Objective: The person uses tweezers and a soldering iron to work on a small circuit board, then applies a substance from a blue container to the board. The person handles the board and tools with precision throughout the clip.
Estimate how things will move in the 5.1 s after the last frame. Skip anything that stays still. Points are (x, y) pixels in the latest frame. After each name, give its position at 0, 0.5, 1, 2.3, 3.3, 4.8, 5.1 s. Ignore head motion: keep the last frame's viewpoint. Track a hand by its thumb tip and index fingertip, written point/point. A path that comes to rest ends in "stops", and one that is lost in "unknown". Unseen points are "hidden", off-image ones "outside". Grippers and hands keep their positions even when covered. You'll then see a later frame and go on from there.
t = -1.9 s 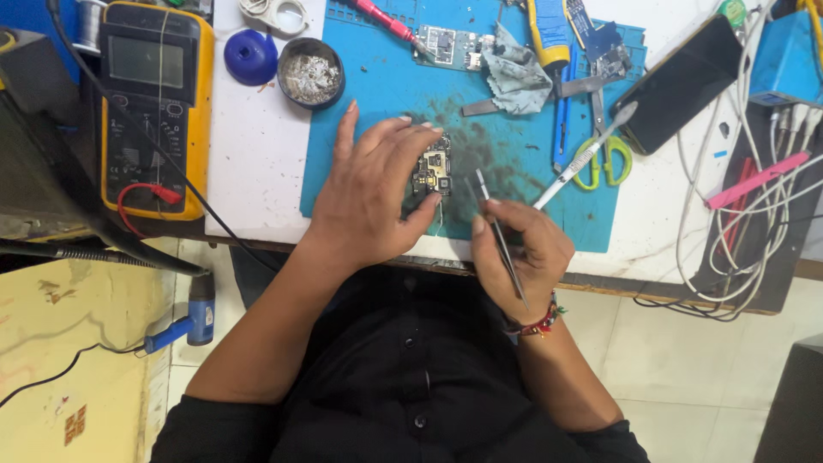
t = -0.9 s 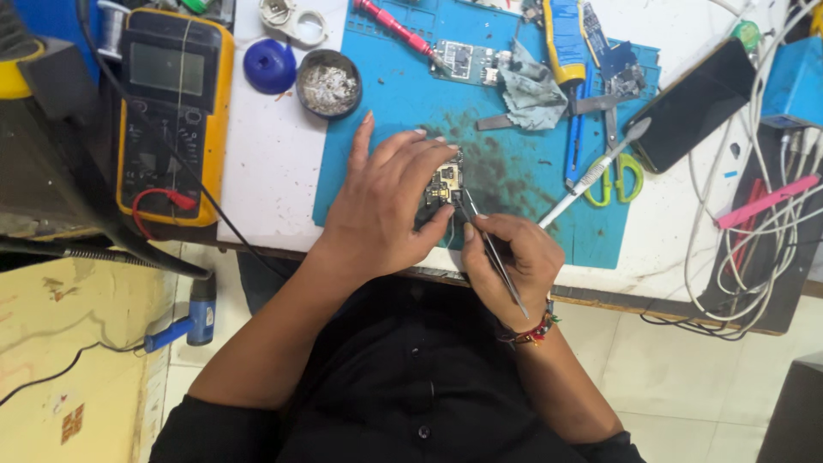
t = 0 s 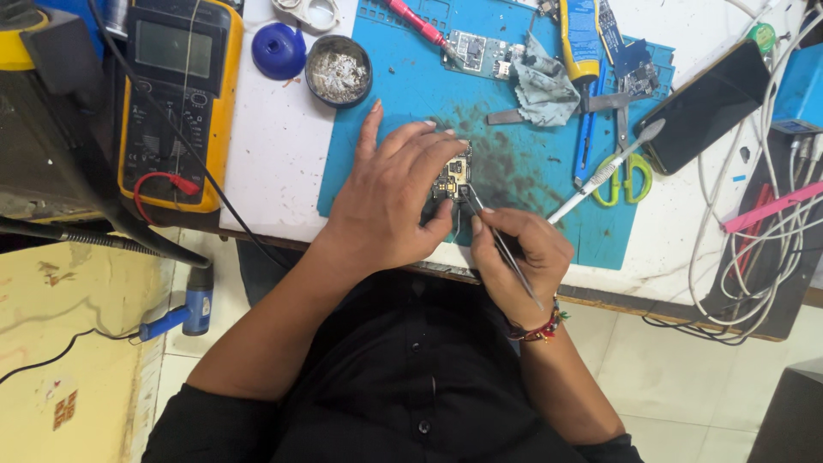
small phone circuit board: (454, 172) (453, 173) (452, 174) (464, 159) stops
left hand: (447, 206)/(459, 144) (444, 205)/(459, 142) (450, 233)/(454, 225) (446, 201)/(457, 156) (443, 195)/(455, 156) stops
right hand: (481, 223)/(489, 214) (484, 223)/(493, 220) (487, 252)/(507, 238) (476, 216)/(482, 201) (475, 216)/(478, 204) (485, 218)/(489, 208) (483, 219)/(487, 211)

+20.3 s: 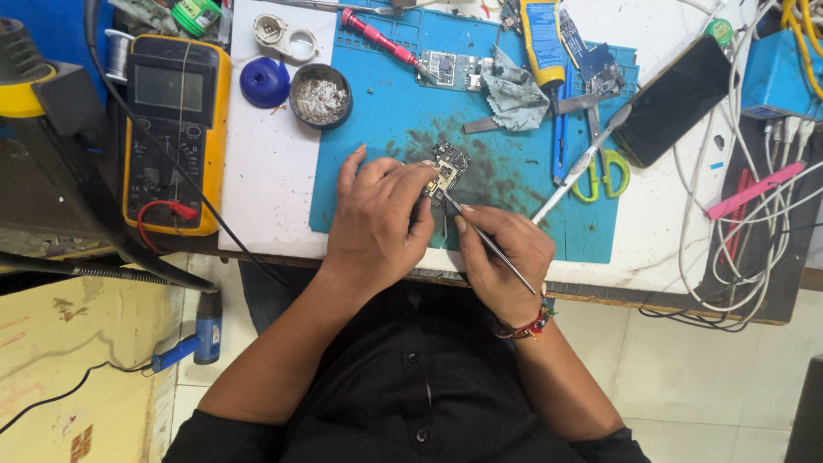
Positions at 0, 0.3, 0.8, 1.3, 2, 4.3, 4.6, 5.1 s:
small phone circuit board: (445, 170) (446, 170) (446, 170) (444, 172) (434, 179) (434, 179) (434, 179) (428, 171)
metal tweezers: (490, 244) (487, 245) (487, 246) (499, 252) (524, 247) (292, 172) (354, 194) (342, 189)
green soldering iron: hidden hidden hidden hidden hidden outside (500, 281) (480, 217)
left hand: (425, 201)/(433, 169) (425, 202)/(433, 168) (425, 203)/(433, 169) (435, 221)/(445, 191) (455, 250)/(432, 233) (339, 172)/(332, 151) (394, 194)/(387, 188) (382, 187)/(369, 176)
right hand: (463, 221)/(468, 210) (462, 223)/(465, 212) (461, 226)/(464, 216) (469, 229)/(484, 221) (491, 233)/(499, 223) outside (484, 266)/(494, 260) (448, 224)/(462, 180)

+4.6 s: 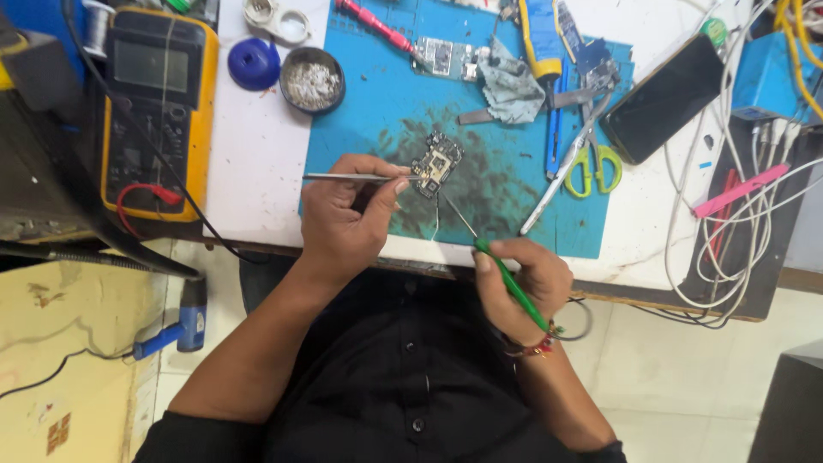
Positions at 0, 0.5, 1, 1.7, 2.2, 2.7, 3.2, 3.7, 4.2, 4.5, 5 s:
green soldering iron: (503, 270) (488, 206) (487, 207) (470, 260) (466, 256) (469, 255) (468, 255) (467, 253) (464, 257) (470, 256) (471, 257)
left hand: (400, 180)/(394, 173) (390, 172)/(376, 160) (390, 173)/(379, 161) (395, 169)/(386, 164) (396, 173)/(388, 168) stops
right hand: (487, 255)/(498, 249) (454, 212)/(472, 168) (468, 212)/(494, 163) (450, 239)/(466, 235) stops

